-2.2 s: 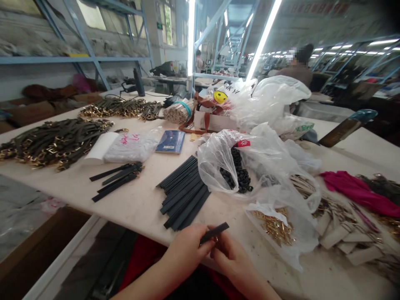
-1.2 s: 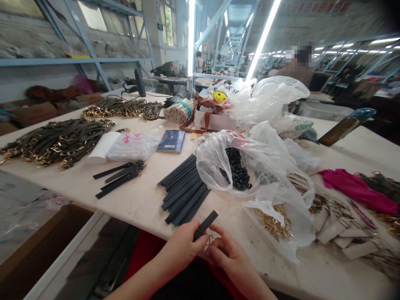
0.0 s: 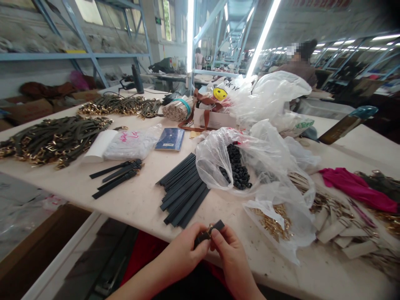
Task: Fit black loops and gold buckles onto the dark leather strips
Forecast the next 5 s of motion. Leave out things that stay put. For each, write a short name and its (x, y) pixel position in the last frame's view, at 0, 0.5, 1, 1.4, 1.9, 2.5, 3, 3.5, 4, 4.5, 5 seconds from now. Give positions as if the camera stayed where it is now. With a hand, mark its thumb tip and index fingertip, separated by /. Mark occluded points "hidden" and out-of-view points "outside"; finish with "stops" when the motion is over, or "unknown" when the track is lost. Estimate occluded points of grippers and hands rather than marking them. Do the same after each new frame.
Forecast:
dark leather strip: (205, 236) (210, 239) (211, 234) (211, 222) (210, 225) (204, 229) (199, 232) (196, 243) (202, 244) (196, 280) (204, 270)
gold buckle: (210, 228) (205, 239) (206, 232) (207, 224) (206, 226) (202, 227) (198, 227) (208, 240) (219, 235) (201, 221) (186, 210)
small black loop: hidden hidden hidden hidden (246, 181) (212, 222) (204, 230) (206, 245) (208, 242) (206, 264) (206, 268)
left hand: (208, 241)/(212, 243) (212, 244)/(206, 251) (210, 240)/(205, 234) (213, 228)/(215, 224) (213, 230)/(215, 227) (210, 226)/(209, 238) (199, 236)/(205, 219) (205, 244)/(200, 233) (209, 254)/(206, 245) (205, 274)/(210, 258) (206, 280)/(210, 257)
right hand: (212, 231)/(210, 231) (214, 237)/(210, 243) (216, 235)/(215, 246) (239, 184)/(237, 181) (248, 184)/(244, 179) (215, 223)/(213, 218) (217, 227)/(209, 231) (210, 250)/(210, 247) (212, 235)/(216, 228) (210, 262)/(209, 265) (210, 262)/(204, 266)

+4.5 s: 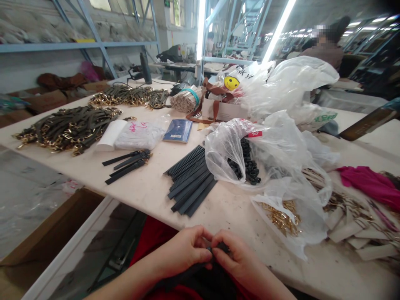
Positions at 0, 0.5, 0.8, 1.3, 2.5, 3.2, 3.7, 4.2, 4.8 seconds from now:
dark leather strip: (201, 263) (209, 253) (176, 196) (134, 171) stops
dark leather strip: hidden hidden hidden hidden (212, 226) (210, 212) (217, 212) (222, 209) (240, 224)
gold buckle: (207, 210) (192, 199) (184, 193) (150, 157) (150, 157) hidden hidden hidden hidden
small black loop: (211, 250) (211, 254) (180, 195) hidden hidden hidden hidden hidden hidden
small black loop: hidden hidden hidden hidden hidden (244, 172) (242, 188) (234, 201) (231, 212)
left hand: (209, 259)/(215, 245) (211, 265)/(215, 244) (173, 200)/(176, 195) (193, 193)/(191, 193) (221, 223)/(219, 218) (217, 215)/(219, 213) (222, 213)/(226, 221) (224, 216)/(223, 224) unknown
right hand: (215, 249)/(213, 252) (215, 249)/(208, 252) (209, 230)/(205, 217) (209, 221)/(205, 216) (251, 183)/(244, 180) (244, 175)/(242, 174) (246, 184)/(242, 183) (238, 198)/(228, 195) (233, 229)/(223, 216)

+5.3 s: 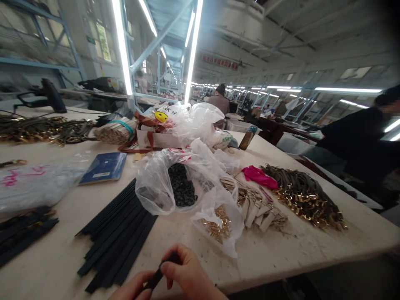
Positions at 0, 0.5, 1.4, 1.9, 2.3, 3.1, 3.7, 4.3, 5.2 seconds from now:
dark leather strip: (156, 277) (158, 261) (137, 264) (141, 258) (141, 283) (151, 277) (148, 278) (152, 267) (139, 264)
gold buckle: hidden hidden (150, 268) (151, 262) (149, 271) (144, 280) (139, 282) (145, 270) hidden
small black loop: hidden hidden hidden hidden hidden hidden hidden (188, 196) (152, 247)
right hand: (158, 272)/(162, 264) (205, 227)/(201, 227) (144, 273)/(151, 280) (153, 259)/(154, 256) (149, 270)/(152, 267) (154, 272)/(156, 286) (149, 279)/(152, 283) (190, 197)/(188, 198) (154, 244)/(157, 238)

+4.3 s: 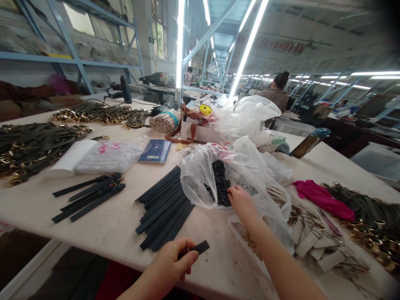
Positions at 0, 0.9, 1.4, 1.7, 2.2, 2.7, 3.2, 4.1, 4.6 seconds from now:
dark leather strip: (194, 250) (183, 251) (178, 251) (178, 262) (173, 268) (176, 262) (173, 280) (179, 295) (184, 298)
gold buckle: (188, 250) hidden hidden hidden (183, 255) (185, 251) (194, 267) (206, 281) (207, 291)
small black loop: (229, 194) (199, 234) (197, 236) (195, 248) (191, 256) (187, 259) (190, 277) (188, 287) (182, 284)
left hand: (197, 253)/(196, 256) (191, 244)/(190, 249) (186, 246)/(186, 251) (188, 256)/(186, 264) (181, 260)/(189, 247) (182, 261)/(187, 238) (187, 273)/(182, 269) outside/(194, 284) outside/(194, 286)
right hand: (231, 196)/(228, 196) (202, 232)/(202, 227) (197, 240)/(199, 237) (195, 248)/(194, 245) (207, 246)/(193, 263) (190, 254)/(180, 254) (191, 284)/(197, 280) (191, 282)/(190, 288) (194, 292)/(190, 297)

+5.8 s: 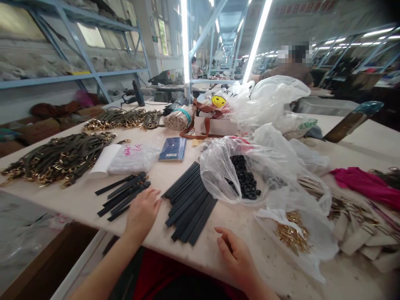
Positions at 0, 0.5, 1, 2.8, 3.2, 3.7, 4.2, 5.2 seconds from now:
dark leather strip: hidden hidden (229, 249) (230, 246) (230, 244) (230, 239) (217, 248) (223, 252)
gold buckle: hidden hidden hidden hidden hidden (266, 233) (229, 254) (230, 240)
left hand: (161, 200)/(161, 196) (200, 216)/(200, 215) (227, 255)/(228, 248) unknown
right hand: (219, 240)/(214, 231) (221, 244)/(215, 233) (237, 224)/(234, 221) (231, 258)/(225, 256) (283, 225)/(282, 229) (267, 230)/(269, 237) (227, 260)/(224, 245) (229, 246)/(228, 238)

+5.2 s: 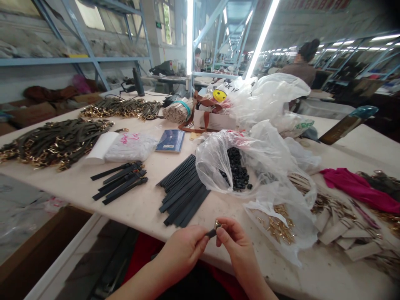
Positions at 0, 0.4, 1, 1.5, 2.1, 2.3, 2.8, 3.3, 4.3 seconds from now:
dark leather strip: (210, 234) (210, 234) (211, 237) (210, 232) (208, 225) (206, 227) (204, 230) (201, 234) (199, 236)
gold buckle: (217, 224) (219, 225) (208, 236) (206, 232) (204, 224) (201, 227) hidden hidden (202, 232)
small black loop: hidden hidden hidden hidden hidden hidden (216, 227) (213, 226) (207, 233)
left hand: (208, 238)/(209, 249) (212, 242)/(214, 249) (213, 242)/(208, 248) (213, 240)/(204, 244) (211, 230)/(212, 227) (209, 231)/(207, 232) (209, 233)/(205, 237) (204, 237)/(203, 243) (201, 237)/(205, 224)
right hand: (216, 229)/(217, 223) (221, 227)/(220, 229) (217, 232)/(214, 244) (211, 233)/(214, 239) (240, 189)/(238, 191) (241, 190)/(238, 192) (214, 225)/(213, 238) (214, 227)/(210, 225) (212, 230)/(213, 236)

